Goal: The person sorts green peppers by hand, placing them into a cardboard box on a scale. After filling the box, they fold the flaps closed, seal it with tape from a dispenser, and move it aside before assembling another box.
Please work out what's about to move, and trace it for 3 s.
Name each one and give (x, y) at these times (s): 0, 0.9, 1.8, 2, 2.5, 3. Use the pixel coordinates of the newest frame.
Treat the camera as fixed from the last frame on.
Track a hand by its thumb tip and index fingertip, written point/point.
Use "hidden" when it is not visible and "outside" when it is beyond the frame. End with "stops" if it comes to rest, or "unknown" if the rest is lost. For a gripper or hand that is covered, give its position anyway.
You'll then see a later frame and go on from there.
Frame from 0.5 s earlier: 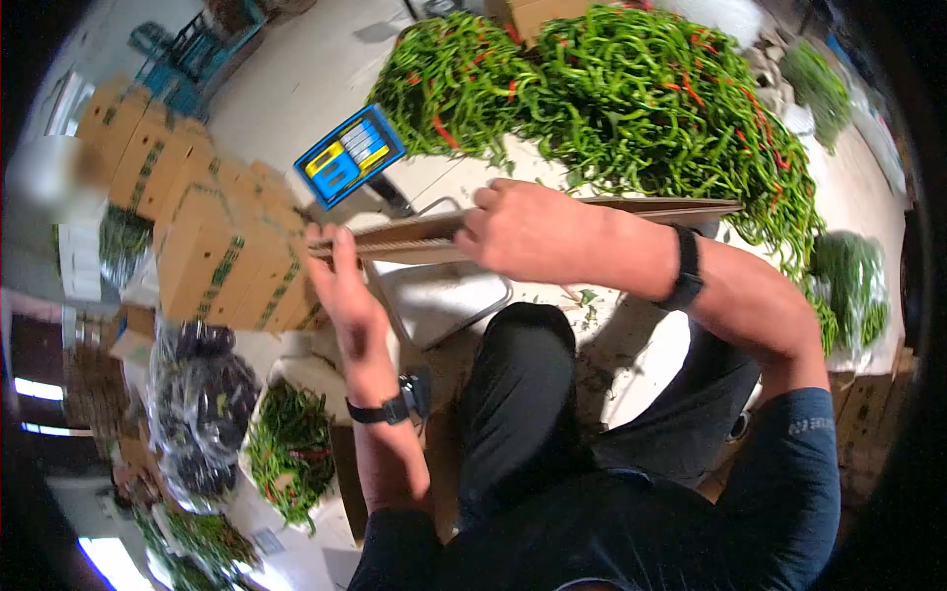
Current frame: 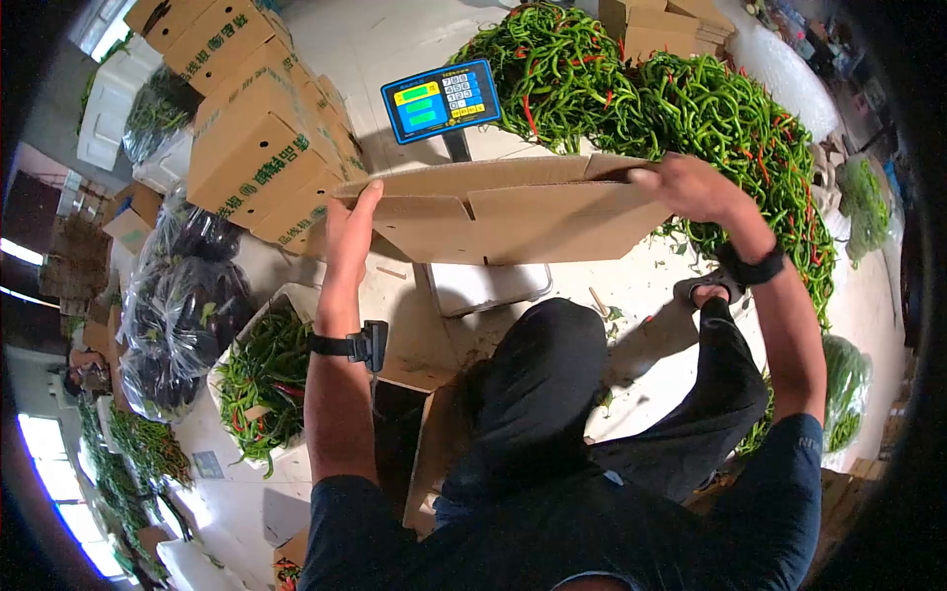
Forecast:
plain brown cardboard box: (503, 214) (461, 211) (478, 206) stops
left hand: (373, 184)/(357, 178) (395, 158)/(375, 126) (398, 181)/(388, 168) (400, 193)/(375, 171) (395, 197)/(380, 175) (395, 199)/(376, 179)
right hand: (634, 176)/(657, 195) (559, 171)/(548, 166) (530, 162)/(552, 126) (546, 147)/(572, 133) (565, 141)/(578, 153) (564, 142)/(578, 153)

